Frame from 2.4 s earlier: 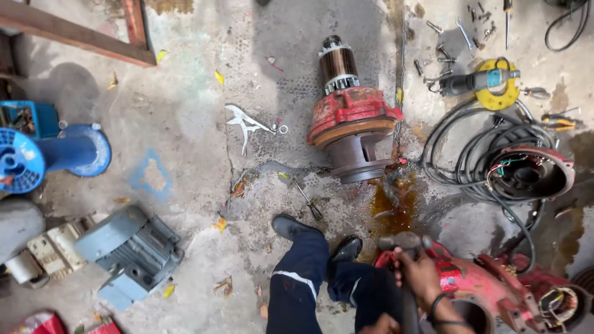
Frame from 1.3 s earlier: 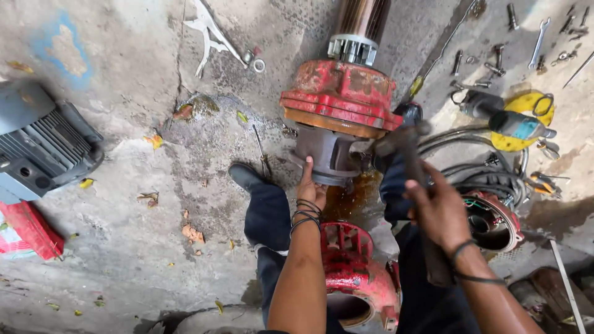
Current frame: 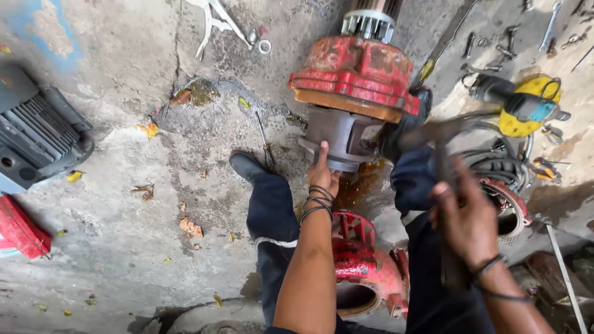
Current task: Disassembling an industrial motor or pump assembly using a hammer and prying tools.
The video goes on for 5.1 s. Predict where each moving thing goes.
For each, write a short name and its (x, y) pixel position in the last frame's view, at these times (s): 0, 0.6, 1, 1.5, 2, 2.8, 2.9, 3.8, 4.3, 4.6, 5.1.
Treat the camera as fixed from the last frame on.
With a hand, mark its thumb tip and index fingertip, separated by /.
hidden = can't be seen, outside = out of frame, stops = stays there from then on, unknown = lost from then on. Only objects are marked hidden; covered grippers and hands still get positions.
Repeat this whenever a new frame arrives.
ball-peen hammer: (446, 190) (480, 156) (448, 171) (457, 169) (464, 165) (397, 187) (429, 179) (394, 187) (390, 189) (516, 147) (537, 149)
red pump rotor assembly with impeller: (353, 80) (352, 87) (351, 84) (350, 89) (350, 82) (351, 83) (346, 85) (350, 91) (352, 93) (347, 95) (343, 100)
left hand: (321, 149)/(329, 156) (324, 153)/(326, 159) (322, 153)/(325, 159) (318, 154)/(323, 163) (319, 151)/(324, 159) (320, 148)/(322, 156) (319, 148)/(320, 155) (316, 157)/(317, 164) (312, 159)/(319, 167) (311, 160)/(317, 171) (304, 160)/(313, 169)
right hand: (437, 194)/(455, 163) (467, 163)/(494, 132) (442, 168)/(449, 142) (448, 169)/(459, 135) (456, 166)/(469, 132) (386, 186)/(390, 158) (422, 169)/(425, 143) (389, 195)/(390, 168) (387, 197)/(388, 166) (494, 156)/(532, 124) (511, 156)/(559, 124)

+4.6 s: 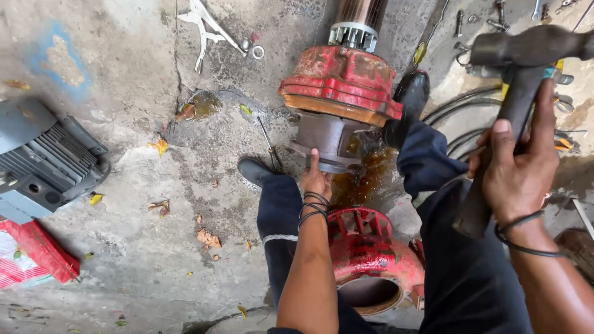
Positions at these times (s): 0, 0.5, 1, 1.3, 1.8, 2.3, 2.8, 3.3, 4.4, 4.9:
ball-peen hammer: (510, 121) (531, 120) (541, 119) (400, 175) (388, 195) (426, 188) (424, 184) (430, 184) (431, 185) (434, 187)
red pump rotor assembly with impeller: (340, 86) (337, 92) (337, 90) (344, 90) (341, 103) (334, 107) (337, 103) (338, 108) (342, 115) (345, 113)
left hand: (312, 155)/(320, 165) (306, 155)/(317, 163) (308, 154)/(311, 161) (310, 155)/(316, 170) (309, 160)/(311, 169) (311, 162)/(303, 174) (307, 162)/(308, 172) (289, 158)/(300, 175) (325, 188)/(319, 190) (339, 175)/(323, 187)
right hand: (488, 132)/(524, 96) (505, 130)/(551, 93) (517, 124)/(565, 98) (388, 180)/(389, 154) (381, 200)/(382, 173) (418, 178)/(431, 161) (417, 175)/(433, 156) (422, 174)/(442, 157) (421, 177)/(442, 165) (428, 176)/(445, 170)

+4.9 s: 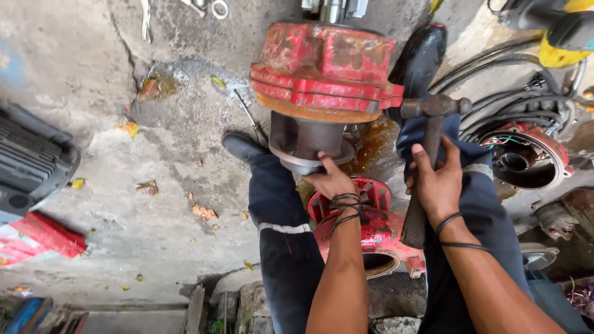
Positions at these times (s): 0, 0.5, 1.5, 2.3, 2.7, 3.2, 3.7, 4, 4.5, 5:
ball-peen hammer: (427, 160) (427, 158) (472, 101) (369, 164) (419, 114) (427, 115) (437, 124) (389, 172) (377, 170) (371, 171)
red pump rotor assembly with impeller: (325, 76) (328, 68) (321, 56) (323, 52) (322, 56) (322, 66) (318, 66) (318, 74) (316, 70) (319, 69)
left hand: (320, 150)/(305, 165) (292, 134)/(301, 148) (286, 142)/(308, 134) (287, 140)/(310, 135) (290, 140)/(309, 138) (288, 140)/(308, 140) (281, 147)/(307, 144) (281, 149)/(304, 144) (275, 145)/(299, 146) (278, 136)/(295, 140)
right hand: (419, 147)/(441, 140) (420, 146)/(438, 138) (455, 120)/(466, 93) (372, 165)/(369, 132) (404, 131)/(428, 88) (409, 133)/(431, 89) (414, 147)/(446, 96) (382, 175)/(382, 138) (371, 173)/(368, 134) (365, 175)/(364, 141)

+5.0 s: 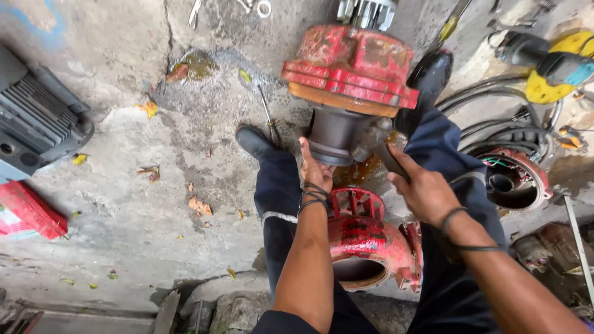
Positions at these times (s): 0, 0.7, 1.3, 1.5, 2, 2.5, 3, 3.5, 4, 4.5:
ball-peen hammer: (399, 173) (462, 129) (441, 189) (435, 185) (406, 189) (410, 188) (411, 186) (417, 183) (410, 176) (454, 151)
left hand: (303, 133)/(315, 140) (300, 129)/(311, 144) (297, 135)/(310, 144) (297, 140)/(313, 144) (300, 136)/(303, 148) (300, 135)/(309, 152) (304, 132)/(319, 146) (279, 131)/(301, 135) (298, 135)/(319, 141) (302, 135)/(321, 136)
right hand: (393, 176)/(395, 144) (440, 140)/(453, 105) (427, 180)/(432, 154) (427, 175)/(443, 157) (396, 180)/(399, 188) (401, 183)/(405, 190) (399, 181)/(405, 187) (408, 174)/(412, 184) (402, 174)/(405, 174) (447, 159)/(445, 162)

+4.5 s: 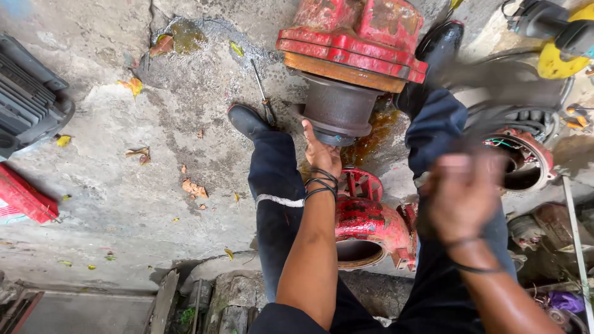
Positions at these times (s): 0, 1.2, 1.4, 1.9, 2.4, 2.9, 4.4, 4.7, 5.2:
ball-peen hammer: (469, 148) (393, 161) (458, 127) (433, 157) (393, 169) (384, 174) (409, 184) (412, 185) (386, 176)
red pump rotor assembly with impeller: (352, 50) (357, 48) (345, 51) (348, 56) (337, 75) (339, 72) (349, 62) (338, 66) (350, 53)
left hand: (303, 126)/(322, 128) (301, 123)/(317, 128) (293, 127)/(312, 132) (297, 116)/(300, 133) (287, 129)/(294, 145) (295, 119)/(300, 138) (302, 121)/(304, 138) (270, 101)/(276, 118) (289, 118)/(311, 132)
right hand: (461, 157)/(459, 160) (399, 165)/(394, 168) (447, 139)/(450, 150) (427, 156)/(434, 170) (388, 164)/(400, 171) (382, 174)/(388, 188) (400, 179)/(402, 187) (402, 183)/(406, 192) (380, 171)/(381, 185)

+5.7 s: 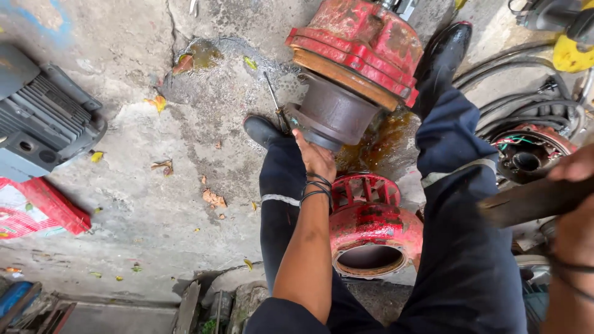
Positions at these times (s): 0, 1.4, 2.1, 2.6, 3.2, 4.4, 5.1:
ball-peen hammer: (557, 195) (427, 175) (556, 177) (537, 183) (545, 173) (421, 202) (431, 195)
red pump rotor assembly with impeller: (354, 58) (364, 70) (360, 69) (364, 70) (367, 69) (364, 82) (368, 75)
left hand: (294, 134)/(317, 122) (287, 132)/(315, 135) (293, 135)/(315, 128) (295, 136)/(316, 127) (295, 126)/(315, 133) (314, 124)/(319, 140) (290, 120)/(307, 124)
right hand: outside/(561, 171) (419, 163)/(420, 179) (591, 124)/(553, 139) (562, 139)/(537, 150) (561, 152)/(543, 151) (414, 185)/(410, 204) (423, 185)/(420, 200)

